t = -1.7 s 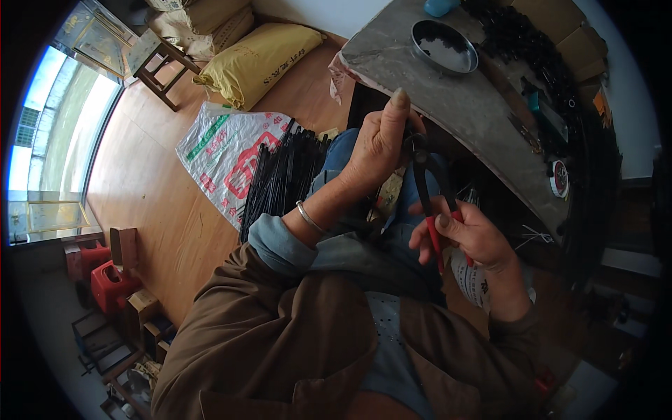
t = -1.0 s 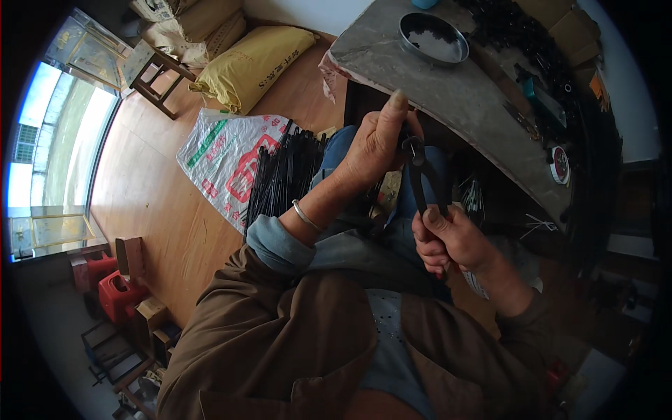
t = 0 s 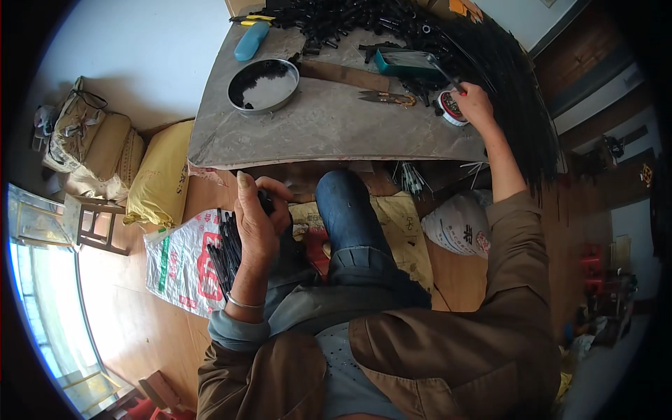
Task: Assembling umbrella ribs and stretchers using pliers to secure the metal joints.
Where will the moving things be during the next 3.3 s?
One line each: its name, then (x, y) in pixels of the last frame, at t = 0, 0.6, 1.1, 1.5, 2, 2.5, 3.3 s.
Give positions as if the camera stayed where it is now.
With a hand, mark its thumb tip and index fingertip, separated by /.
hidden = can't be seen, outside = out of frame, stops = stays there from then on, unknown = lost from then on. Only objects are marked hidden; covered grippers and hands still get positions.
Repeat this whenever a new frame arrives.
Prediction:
red-handled pliers: (449, 79) (457, 84) (281, 150) (244, 164) (251, 172) (253, 177) (250, 186)
assembled black umbrella frame: (266, 202) (262, 210) (250, 200) (240, 209) stops
left hand: (238, 173)/(284, 197) (233, 187)/(285, 197) (237, 202)/(252, 173) (231, 213)/(235, 184) (221, 211)/(239, 184) (221, 210)/(239, 183) (218, 205)/(240, 187)
right hand: (452, 92)/(456, 89) (445, 86)/(444, 93) (268, 163)/(269, 178) (235, 180)/(243, 182) (241, 189)/(247, 203) (242, 191)/(249, 206) (236, 209)/(239, 207)

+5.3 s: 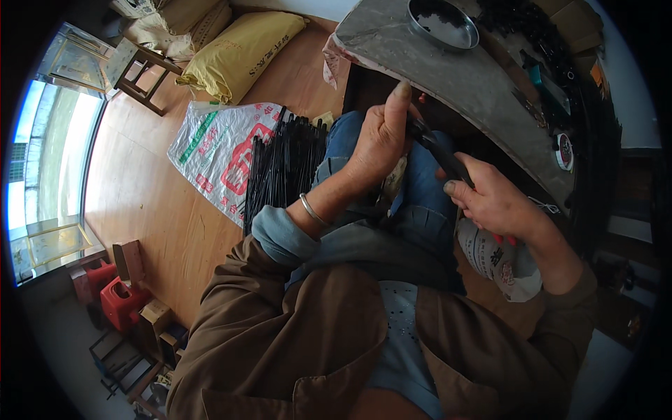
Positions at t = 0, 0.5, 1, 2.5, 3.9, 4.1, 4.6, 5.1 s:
red-handled pliers: (454, 170) (500, 99) (486, 98) (501, 110) stops
assembled black umbrella frame: (412, 128) (318, 153) (285, 163) hidden hidden hidden hidden hidden
bundle of thin black umbrella ribs: hidden hidden hidden (608, 155) (638, 135) (601, 108) (598, 124) (600, 81)
right hand: (450, 182)/(444, 174) (494, 106)/(508, 94) (491, 111)/(498, 95) (605, 156)/(606, 163) unknown

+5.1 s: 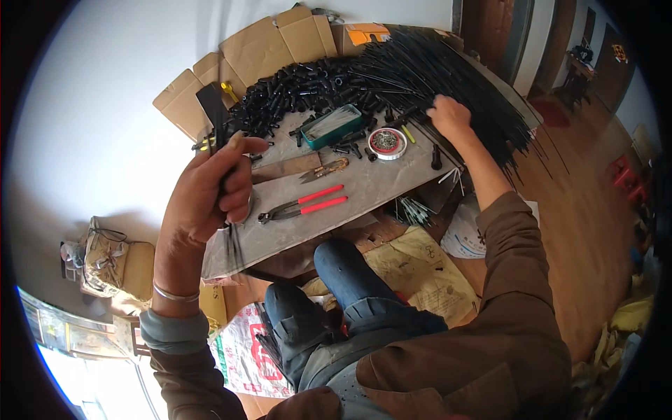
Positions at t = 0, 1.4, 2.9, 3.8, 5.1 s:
bundle of thin black umbrella ribs: (224, 173) (246, 163) (236, 182) (237, 222) (267, 219)
left hand: (228, 131)/(256, 143) (226, 121)/(246, 114) (227, 152)/(243, 143) (251, 235)/(272, 223) (300, 256)/(270, 198)
right hand: (431, 111)/(438, 108) (287, 177)/(281, 187) (274, 209)/(286, 215) (259, 218)/(247, 205) (242, 217)/(235, 220)

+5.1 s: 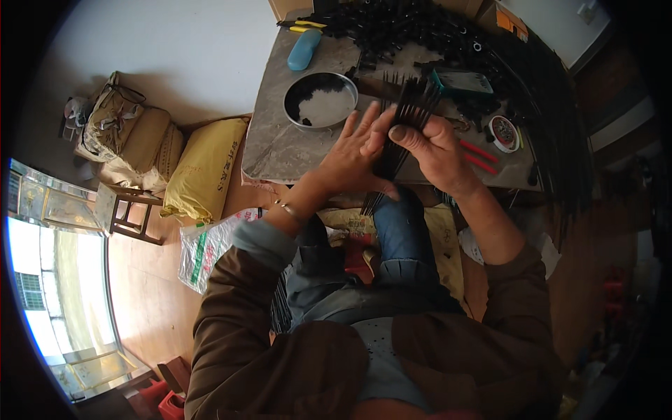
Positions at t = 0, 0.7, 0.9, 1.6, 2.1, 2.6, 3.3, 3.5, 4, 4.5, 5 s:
bundle of thin black umbrella ribs: (397, 145) (403, 131) (398, 131) (398, 137) (404, 139) (403, 140) (402, 141) (402, 142) (401, 146) (399, 148) (396, 151)
left hand: (391, 197)/(399, 121) (424, 111)/(437, 99) (419, 110)/(430, 102) (418, 108)/(429, 102) (429, 113)/(438, 106) (429, 114)/(438, 106) (423, 136)/(422, 110) (424, 139)/(400, 115) (430, 148)/(413, 118) (420, 146)/(418, 112) (425, 148)/(426, 121)
right hand: (392, 131)/(376, 129) (469, 80)/(469, 77) (466, 81)/(469, 78) (457, 102)/(453, 90) (452, 103)/(448, 92) (454, 101)/(450, 90) (435, 111)/(451, 96) (428, 114)/(449, 98) (430, 114)/(455, 104) (419, 118)/(453, 101) (387, 100)/(410, 87)

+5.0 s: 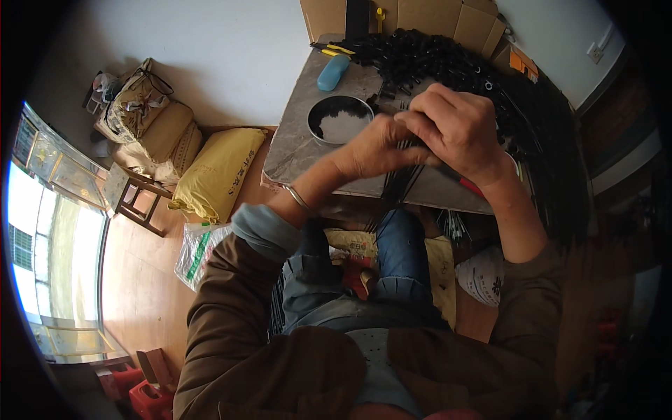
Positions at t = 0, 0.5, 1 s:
left hand: (429, 168)/(432, 145) (403, 209)/(413, 157) (405, 209)/(404, 152)
right hand: (401, 121)/(421, 113) (466, 61)/(465, 69) (479, 115)/(481, 114)

